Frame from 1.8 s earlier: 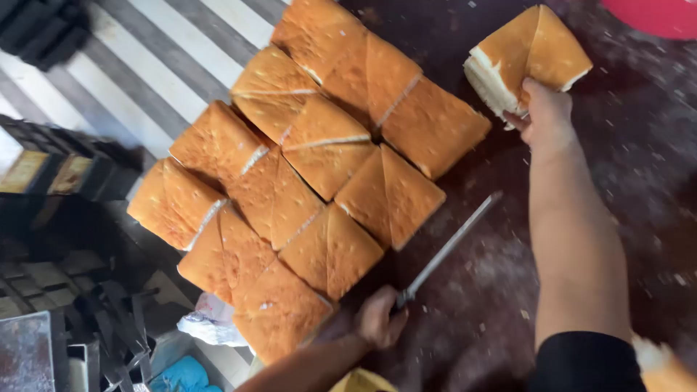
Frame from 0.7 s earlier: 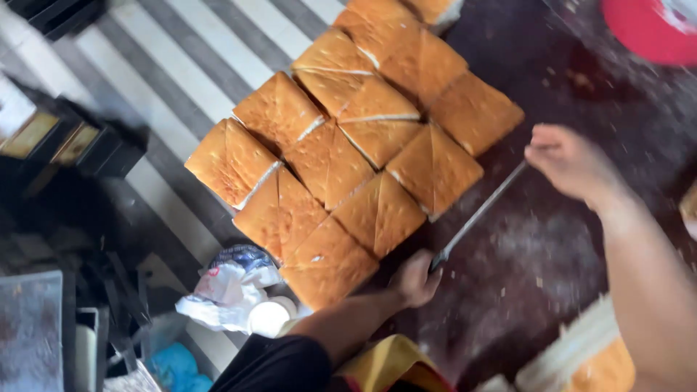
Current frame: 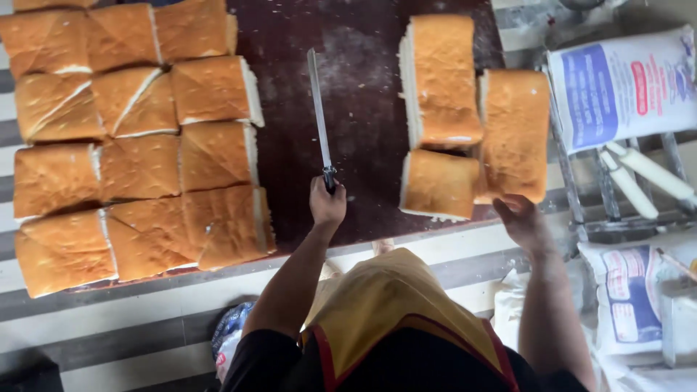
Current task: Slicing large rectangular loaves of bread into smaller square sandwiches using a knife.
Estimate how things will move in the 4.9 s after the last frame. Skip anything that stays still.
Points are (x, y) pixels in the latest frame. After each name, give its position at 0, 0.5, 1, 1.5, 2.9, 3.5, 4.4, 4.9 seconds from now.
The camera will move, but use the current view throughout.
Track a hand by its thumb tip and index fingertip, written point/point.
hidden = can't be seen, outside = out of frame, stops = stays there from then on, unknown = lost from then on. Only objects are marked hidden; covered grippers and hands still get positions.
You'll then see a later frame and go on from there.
long bread knife with black handle: (320, 120) (411, 131) (335, 164) (335, 217) (341, 216) (342, 214) (339, 192) (338, 193)
square stack of layered bread: (439, 185) (434, 183) (359, 188) (340, 194) (334, 199) (334, 196) (340, 183) (337, 181)
left hand: (339, 185)/(334, 184) (402, 208)/(408, 197) (360, 236)/(358, 224) (343, 269)/(334, 264) (347, 289)/(335, 249) (346, 283)/(333, 245) (342, 246)/(337, 220) (342, 246)/(335, 222)
right hand: (495, 203)/(501, 194) (449, 196)/(449, 197) (387, 193)/(384, 165) (364, 199)/(365, 166) (347, 195)/(349, 163) (348, 194)/(349, 162) (322, 212)/(308, 180) (321, 207)/(304, 179)

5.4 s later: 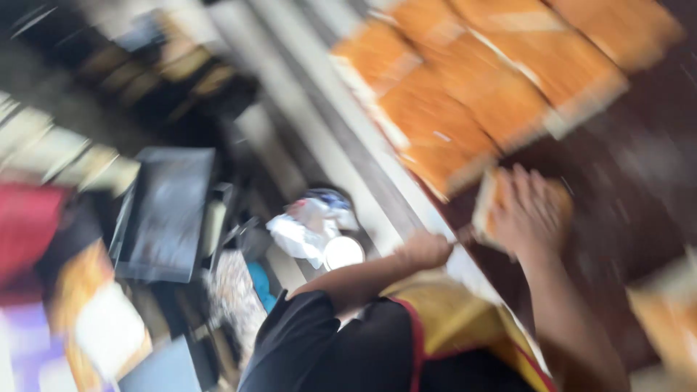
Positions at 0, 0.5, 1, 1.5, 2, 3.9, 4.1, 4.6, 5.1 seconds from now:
long bread knife with black handle: (474, 231) (477, 231) (478, 236) (481, 230) (482, 224) (493, 223) (503, 231) (482, 212) (565, 170)
square stack of layered bread: (523, 209) (514, 207) (517, 218) (522, 212) (524, 207) (505, 215) (524, 226) (501, 231) (517, 238)
left hand: (445, 249)/(439, 251) (446, 251)/(478, 237) (447, 254)/(473, 241) (445, 250)/(472, 235) (444, 244)/(472, 228) (420, 259)/(447, 242) (425, 263)/(454, 248) (422, 257)/(425, 253) (505, 235)/(517, 227)

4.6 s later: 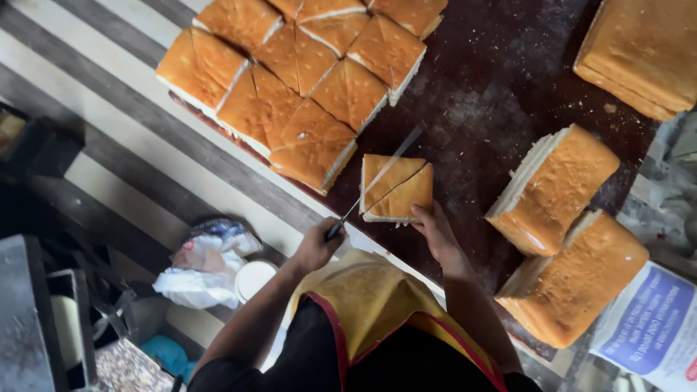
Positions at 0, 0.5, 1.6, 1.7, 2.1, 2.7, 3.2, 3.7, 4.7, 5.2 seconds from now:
long bread knife with black handle: (376, 180) (422, 121) (409, 144) (414, 157) (410, 145) (423, 103) (425, 157) (399, 140) (339, 163) (414, 175)
square stack of layered bread: (396, 188) (410, 189) outside outside outside stops
rectangular layered bread loaf: (553, 188) (553, 188) (553, 188) (553, 188) (553, 188) (553, 188) (553, 188) (540, 182) (410, 183) (418, 193)
left hand: (343, 241)/(345, 235) (401, 191)/(407, 181) (396, 182)/(394, 176) (396, 190)/(393, 188) (398, 186)/(395, 181) (402, 166)/(398, 160) (376, 200)/(380, 190) (373, 189)/(371, 181) (338, 225)/(334, 223) (377, 221)/(374, 200)
right hand: (417, 207)/(422, 196) (424, 212)/(418, 219) outside outside outside (426, 162)/(425, 157) (478, 211)/(475, 203) (595, 140)/(585, 146) (443, 149)/(458, 131) (469, 206)/(471, 198)

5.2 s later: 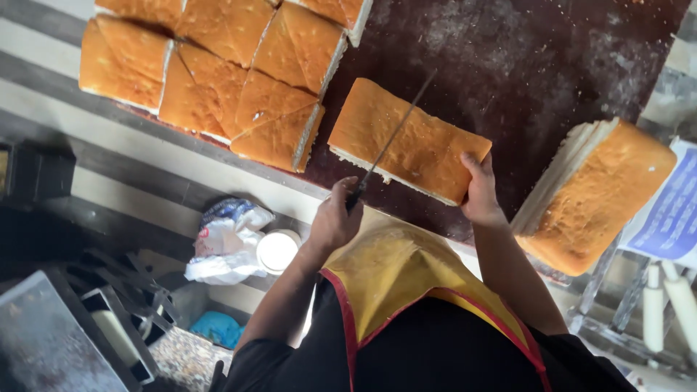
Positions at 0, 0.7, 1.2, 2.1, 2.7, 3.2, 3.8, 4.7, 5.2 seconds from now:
long bread knife with black handle: (392, 137) (386, 161) (393, 160) (389, 163) (386, 175) (372, 175) (363, 166) (370, 177) (426, 159)
rectangular layered bread loaf: (408, 142) (394, 141) (394, 141) (394, 141) (394, 141) (394, 141) (394, 141) hidden hidden
square half of layered bread loaf: hidden hidden hidden hidden hidden hidden hidden (426, 148) (469, 191)
left hand: (360, 202)/(352, 178) (360, 217)/(367, 188) (356, 226)/(369, 194) (376, 209)/(377, 175) (363, 222)/(374, 182) (362, 220)/(366, 180) (353, 211)/(359, 175) (352, 223)/(359, 192) (360, 220)/(362, 205)
right hand: (466, 154)/(469, 140) (428, 158)/(451, 130) (395, 164)/(414, 127) (389, 164)/(406, 123) (381, 160)/(374, 126) (364, 167)/(355, 131) (358, 157)/(350, 122) (414, 132)/(433, 96) (434, 243)/(429, 239)

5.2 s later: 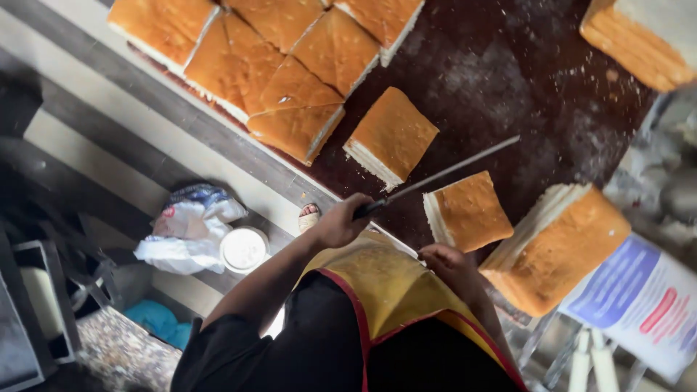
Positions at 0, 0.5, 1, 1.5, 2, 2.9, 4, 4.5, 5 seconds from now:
long bread knife with black handle: (441, 174) (441, 59) (498, 76) (375, 132) (386, 118) (401, 101) (382, 119) (428, 149) (428, 152)
square half of layered bread loaf: (392, 137) (415, 134) (431, 142) (424, 155) (423, 151) (438, 144) (430, 152) (429, 149) (424, 147)
square half of layered bread loaf: (468, 213) (493, 198) (522, 174) stops
left hand: (369, 219)/(371, 206) (390, 126)/(391, 121) (414, 129)/(421, 126) (355, 179)/(343, 167) (382, 168)/(375, 156) (412, 140)/(396, 134) (363, 185)/(357, 154) (389, 192)/(394, 166) (384, 201)/(395, 173)
right hand: (429, 255)/(423, 252) (484, 219)/(458, 232) (446, 199)/(434, 196) (431, 132)/(399, 110) (497, 194)/(486, 169) (453, 159)/(448, 157) (469, 133)/(449, 134) (464, 142)/(455, 128) (446, 139)/(461, 121)

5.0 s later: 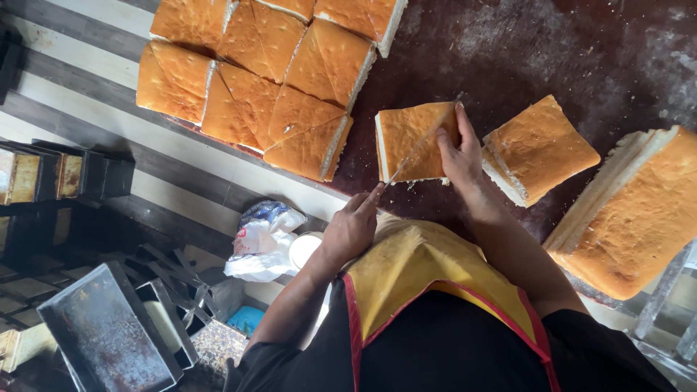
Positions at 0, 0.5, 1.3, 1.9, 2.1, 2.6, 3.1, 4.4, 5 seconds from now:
long bread knife with black handle: (412, 152) (428, 133) (402, 160) (380, 177) (380, 176) (383, 175) (410, 150) (408, 146) (350, 198)
square half of layered bread loaf: (417, 143) (417, 140) (408, 145) (416, 139) (420, 136) (416, 143) (413, 143) (411, 138) (401, 145)
left hand: (373, 211)/(380, 182) (384, 201)/(394, 163) (357, 214)/(372, 182) (358, 209)/(375, 178) (356, 211)/(373, 180) (356, 209)/(368, 181) (366, 199)/(381, 170) (370, 194)/(380, 166) (301, 249)/(313, 225)
right hand: (440, 129)/(458, 104) (432, 133)/(453, 106) (433, 133)/(448, 113) (384, 156)/(387, 121) (386, 156)/(386, 123) (389, 154)/(385, 125) (387, 153)/(384, 121) (382, 152)/(377, 121) (398, 144)/(409, 103)

